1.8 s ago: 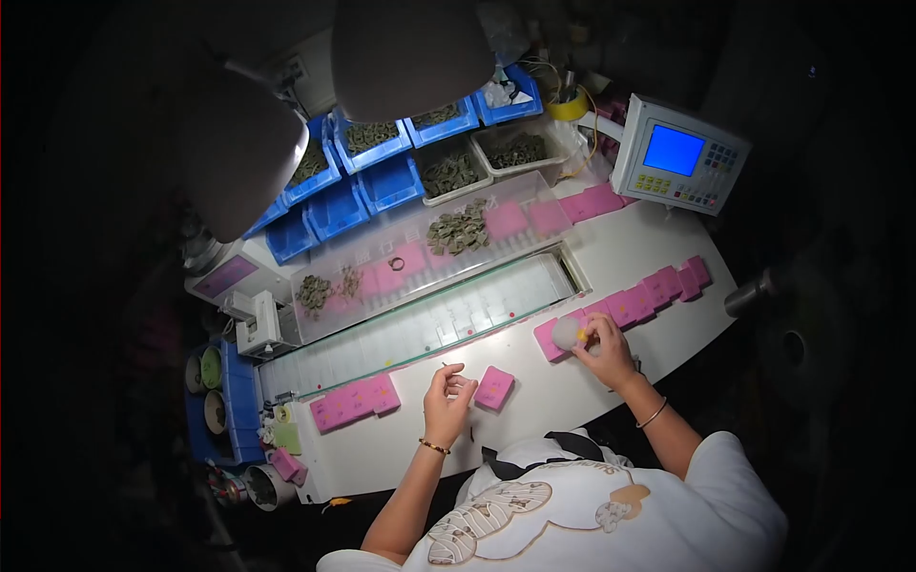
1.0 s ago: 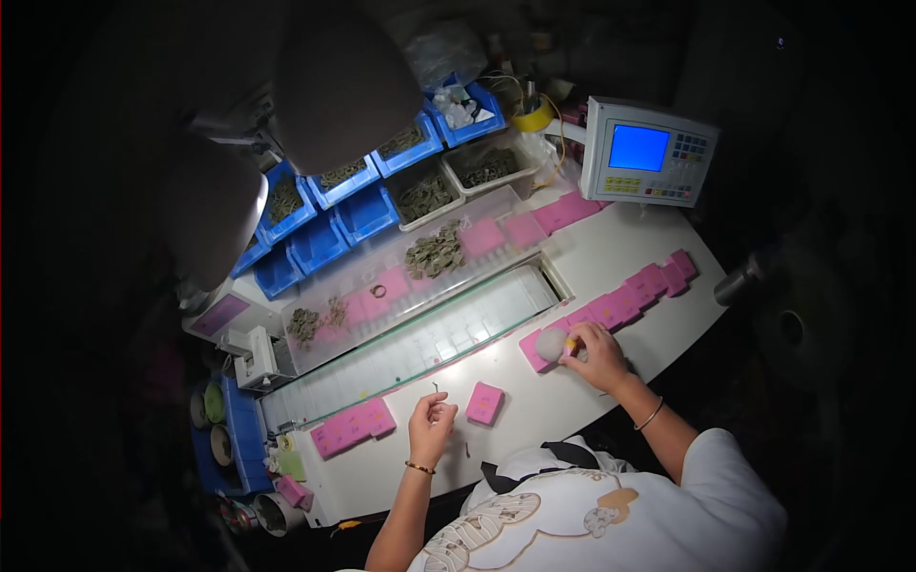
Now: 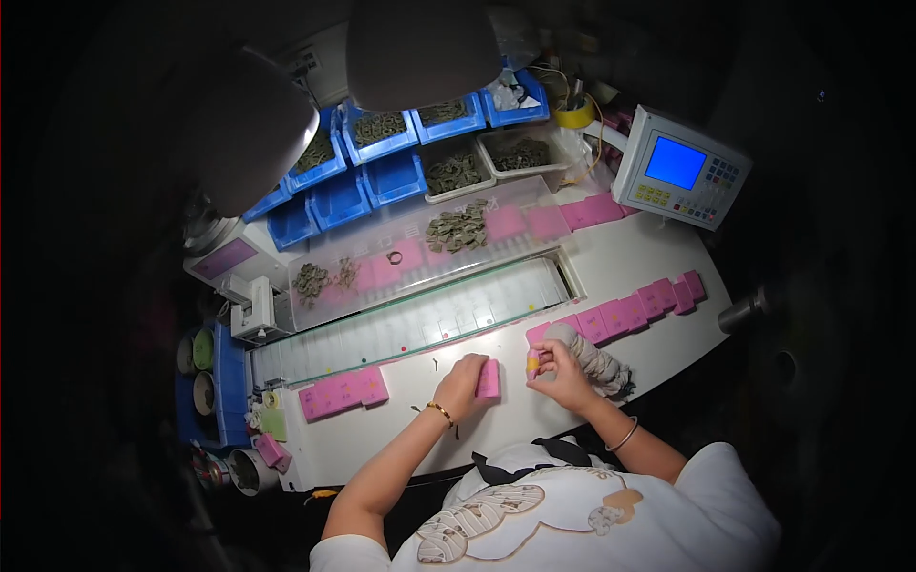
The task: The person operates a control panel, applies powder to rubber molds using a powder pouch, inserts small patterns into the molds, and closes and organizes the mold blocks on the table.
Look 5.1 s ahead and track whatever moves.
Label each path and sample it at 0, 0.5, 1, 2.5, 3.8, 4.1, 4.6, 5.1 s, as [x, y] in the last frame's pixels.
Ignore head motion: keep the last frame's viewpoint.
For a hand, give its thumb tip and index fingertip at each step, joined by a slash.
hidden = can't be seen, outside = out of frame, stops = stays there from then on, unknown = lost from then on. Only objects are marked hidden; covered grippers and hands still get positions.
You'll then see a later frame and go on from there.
pink rubber mold block: [487, 379] [479, 383] [480, 385] [492, 386] [401, 350] [372, 331] [339, 337] [333, 339]
small yellow mold insert: [532, 365] [494, 383] [489, 400] hidden hidden hidden hidden hidden
left hand: [483, 399]/[491, 360] [487, 399]/[470, 369] [471, 403]/[479, 380] [495, 412]/[497, 392] [402, 361]/[387, 353] [378, 339]/[360, 333] [345, 346]/[328, 339] [346, 352]/[322, 340]
right hand: [527, 386]/[534, 349] [494, 399]/[492, 367] [496, 411]/[488, 386] [490, 397]/[504, 377] [442, 372]/[452, 356] [464, 387]/[473, 373] [492, 391]/[498, 381] [527, 372]/[528, 364]

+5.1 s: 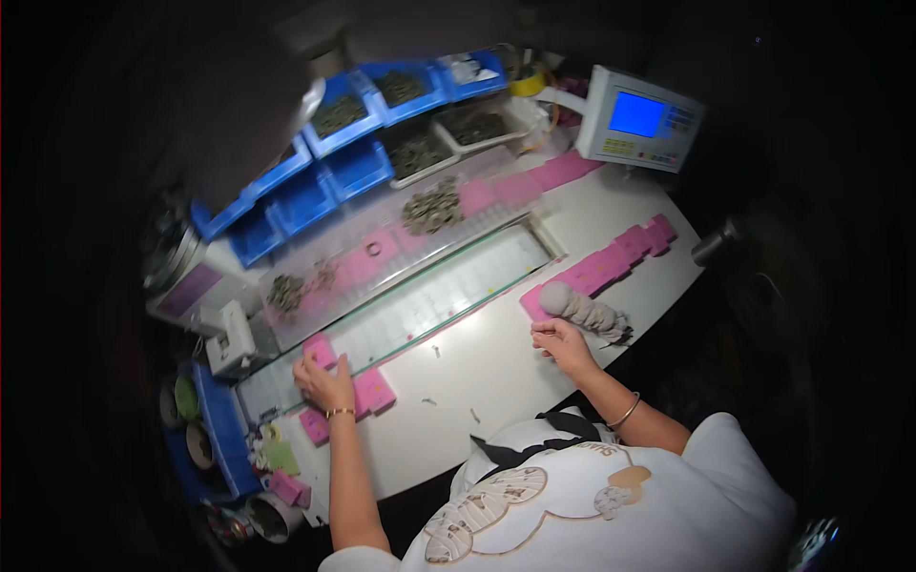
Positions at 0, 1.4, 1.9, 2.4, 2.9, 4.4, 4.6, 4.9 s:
pink rubber mold block: [319, 352] [262, 390] [262, 390] [262, 390] hidden hidden hidden hidden
purple and white towel: hidden hidden hidden [664, 213] [506, 280] [406, 78] [421, 80] [445, 88]
left hand: [341, 361]/[312, 353] [584, 266]/[576, 254] [577, 257]/[567, 248] [631, 225]/[599, 201] [524, 303]/[515, 266] [352, 25]/[398, 4] [469, 61]/[452, 45] [426, 23]/[470, 13]
right hand: [536, 335]/[533, 328] [633, 133]/[636, 125] [648, 165]/[646, 161] [677, 221]/[671, 209] [575, 329]/[540, 301] [555, 34]/[531, 33] [546, 36]/[524, 33] [549, 25]/[551, 25]

